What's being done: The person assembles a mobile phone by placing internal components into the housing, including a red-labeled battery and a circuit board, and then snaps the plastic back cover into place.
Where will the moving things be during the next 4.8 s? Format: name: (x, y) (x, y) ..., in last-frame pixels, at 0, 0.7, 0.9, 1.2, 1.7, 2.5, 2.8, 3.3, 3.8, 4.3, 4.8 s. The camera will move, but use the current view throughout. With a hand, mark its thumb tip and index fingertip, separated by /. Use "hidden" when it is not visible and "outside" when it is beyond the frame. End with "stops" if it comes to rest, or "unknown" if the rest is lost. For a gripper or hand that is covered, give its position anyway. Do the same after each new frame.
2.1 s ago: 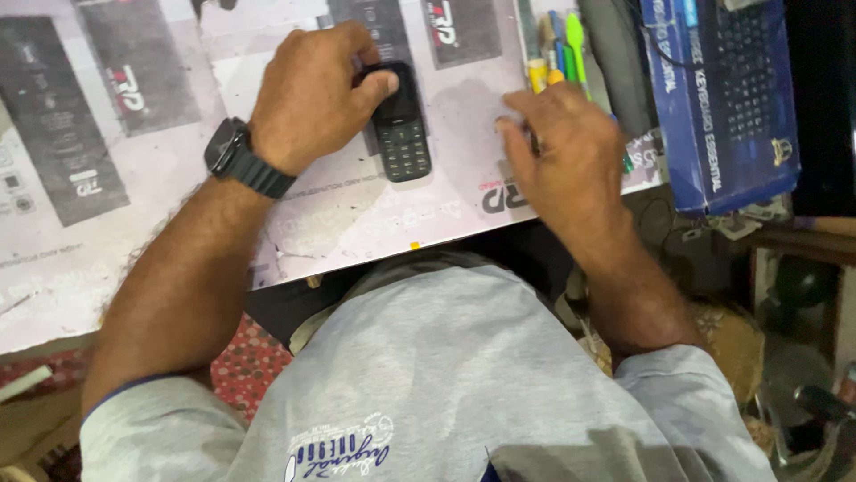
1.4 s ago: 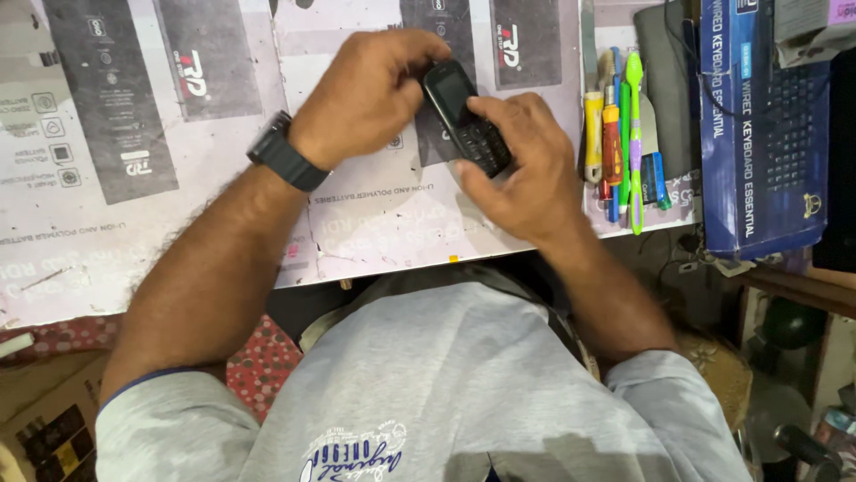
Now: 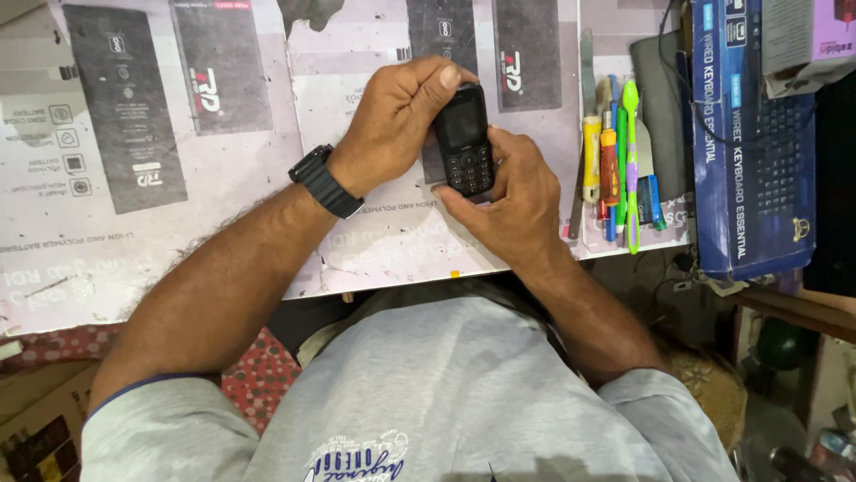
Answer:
black keypad mobile phone: (464, 139) (473, 138) (472, 140) (473, 144) (480, 144) (464, 152) (469, 143) (457, 136) (455, 134) (468, 157) (467, 155)
red and yellow screwdriver: (609, 154) (609, 154) (609, 154) (609, 154) (609, 154) (609, 154) (629, 145) (543, 126) (563, 124) (575, 139) (570, 161)
left hand: (452, 77)/(475, 102) (480, 143)/(483, 99) (493, 140)/(478, 100) (495, 115)/(467, 107) (500, 128)/(479, 101) (497, 116)/(477, 126) (481, 90)/(472, 111) (477, 111)/(482, 118) (467, 123)/(479, 104) (486, 146)/(496, 130) (457, 119)/(493, 123)
right hand: (439, 191)/(492, 132) (442, 185)/(502, 130) (443, 190)/(497, 129) (443, 189)/(495, 130) (450, 184)/(497, 157) (604, 158)/(633, 139) (614, 149)/(631, 146) (543, 136)/(544, 119) (551, 134)/(571, 115) (567, 140)/(581, 125) (566, 162)/(587, 153)

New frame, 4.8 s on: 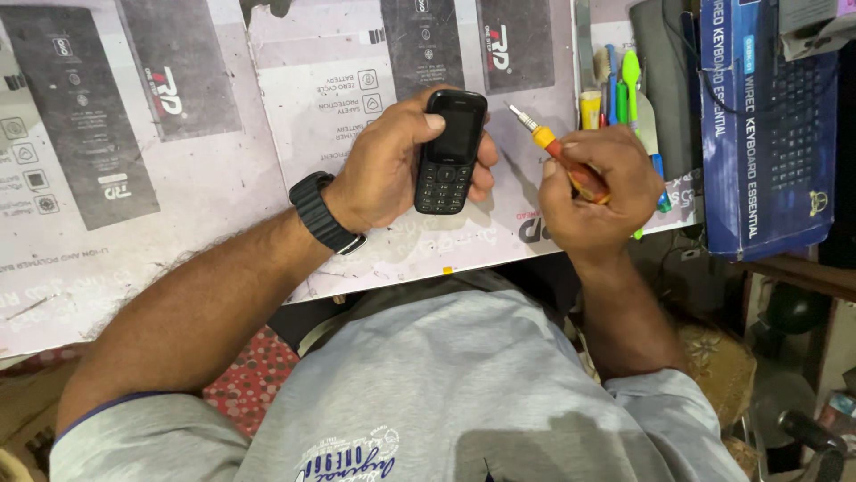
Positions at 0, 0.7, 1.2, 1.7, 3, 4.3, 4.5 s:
black keypad mobile phone: (449, 153) (449, 139) (450, 138) (453, 143) (435, 118) stops
red and yellow screwdriver: (560, 154) (525, 139) (525, 139) (525, 139) (569, 105) (553, 100) (548, 98)
blue toothbrush: (613, 94) (613, 94) (613, 94) (613, 94) (613, 94) (544, 106) (577, 90)
left hand: (436, 116)/(476, 117) (438, 111)/(482, 102) (439, 108)/(485, 99) (445, 111)/(486, 104) (429, 75)/(465, 74) (433, 113)/(464, 76) (430, 116)/(459, 77)
right hand: (556, 154)/(578, 146) (669, 136)/(676, 126) (538, 168)/(558, 137) (597, 132)/(613, 113) (537, 140)/(571, 128) (546, 112)/(555, 91) (586, 117)/(600, 78)

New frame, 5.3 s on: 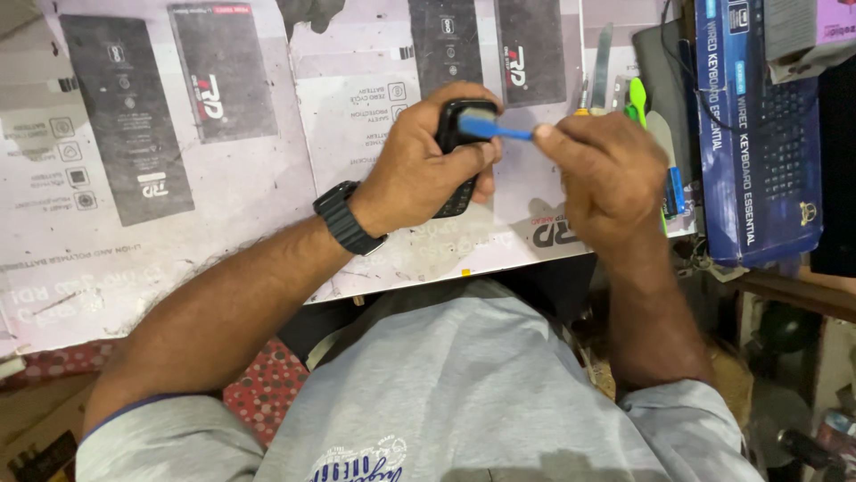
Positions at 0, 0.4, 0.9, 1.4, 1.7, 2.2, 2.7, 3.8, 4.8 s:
black keypad mobile phone: (461, 157) (465, 159) (465, 157) (463, 163) (463, 162) (461, 155) (459, 158) (518, 102) (511, 110)
blue toothbrush: (542, 137) (540, 139) (534, 139) (605, 135) (560, 144) (540, 144) (617, 120) (651, 166) (651, 166)
left hand: (487, 149)/(498, 112) (490, 156)/(502, 119) (489, 153)/(500, 120) (485, 160)/(506, 124) (484, 159)/(506, 124) (488, 149)/(498, 116) (483, 152)/(499, 117) (476, 127)/(507, 97) (517, 136)/(522, 65)
right hand: (558, 146)/(543, 133) (555, 148)/(538, 134) (550, 144)/(535, 133) (612, 143)/(610, 134) (572, 150)/(556, 133) (552, 152)/(534, 139) (618, 127)/(619, 107) (514, 123)/(523, 94) (512, 138)/(510, 83)

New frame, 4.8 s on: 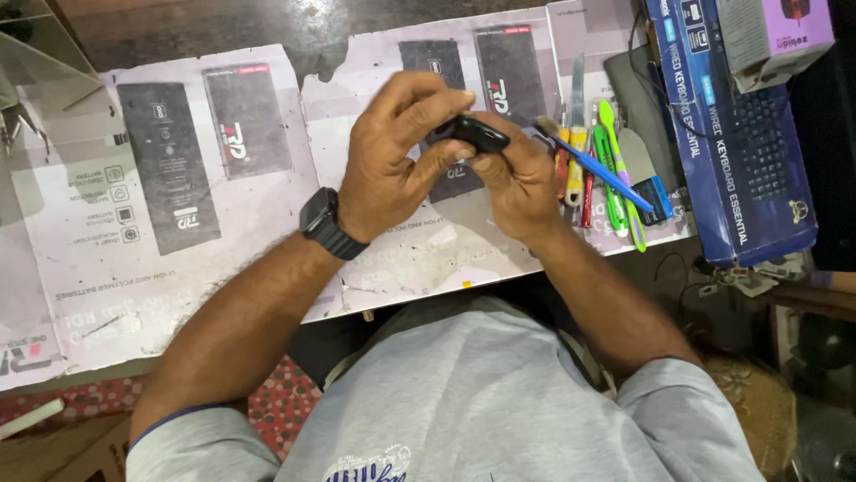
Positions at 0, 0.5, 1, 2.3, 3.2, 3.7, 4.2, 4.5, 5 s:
black keypad mobile phone: (471, 135) (458, 120) (454, 121) (461, 136) (460, 146) (461, 150) (465, 145) stops
left hand: (474, 153)/(470, 97) (437, 112)/(443, 63) (429, 115)/(432, 60) (419, 129)/(450, 77) (447, 114)/(445, 97) (465, 151)/(448, 117) (439, 119)/(447, 107) (453, 138)/(454, 107) (469, 179)/(469, 122)
right hand: (478, 159)/(473, 115) (467, 168)/(463, 102) (450, 167)/(459, 99) (445, 175)/(461, 115) (476, 162)/(457, 103) (486, 175)/(462, 121) (492, 162)/(457, 115) (480, 160)/(457, 123) (490, 150)/(459, 134)

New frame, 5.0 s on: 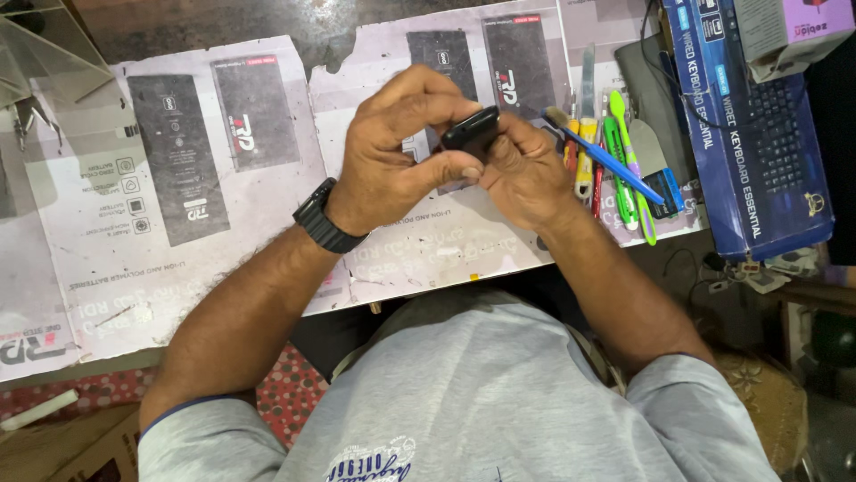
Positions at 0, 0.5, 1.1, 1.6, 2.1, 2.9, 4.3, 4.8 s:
black keypad mobile phone: (472, 133) (479, 148) (485, 149) (483, 144) (492, 125) (497, 111) (476, 118) (477, 134)
left hand: (479, 171)/(479, 111) (467, 147)/(468, 83) (469, 147)/(474, 102) (477, 157)/(479, 127) (476, 153)/(478, 97) (448, 115)/(462, 70) (476, 163)/(485, 123) (461, 149)/(470, 124)
right hand: (501, 141)/(470, 125) (505, 124)/(453, 138) (517, 114)/(472, 123) (481, 161)/(487, 133) (518, 153)/(524, 121) (511, 143)/(535, 108) (482, 146)/(495, 123) (474, 144)/(498, 129)

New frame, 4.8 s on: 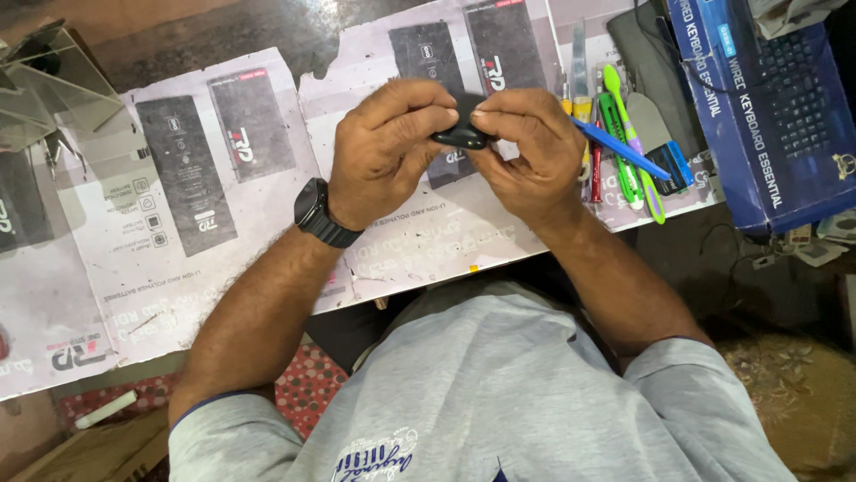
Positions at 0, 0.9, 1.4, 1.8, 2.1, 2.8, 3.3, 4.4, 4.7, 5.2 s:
black keypad mobile phone: (463, 123) (478, 113) (478, 113) (474, 115) (472, 116) (463, 118) (494, 138) (490, 147) (487, 143) (484, 130)
left hand: (449, 140)/(451, 114) (438, 127)/(440, 95) (450, 138)/(445, 90) (443, 124)/(437, 93) (441, 125)/(436, 90) (419, 91)/(440, 84) (488, 184)/(487, 133) (476, 164)/(481, 134) (460, 158)/(477, 142) (465, 161)/(470, 127)
right hand: (464, 134)/(481, 117) (487, 114)/(502, 96) (487, 114)/(503, 98) (482, 119)/(506, 101) (481, 122)/(504, 102) (484, 124)/(486, 71) (494, 84)/(481, 77) (474, 107)/(455, 122) (479, 99)/(466, 107) (494, 89)/(481, 85)

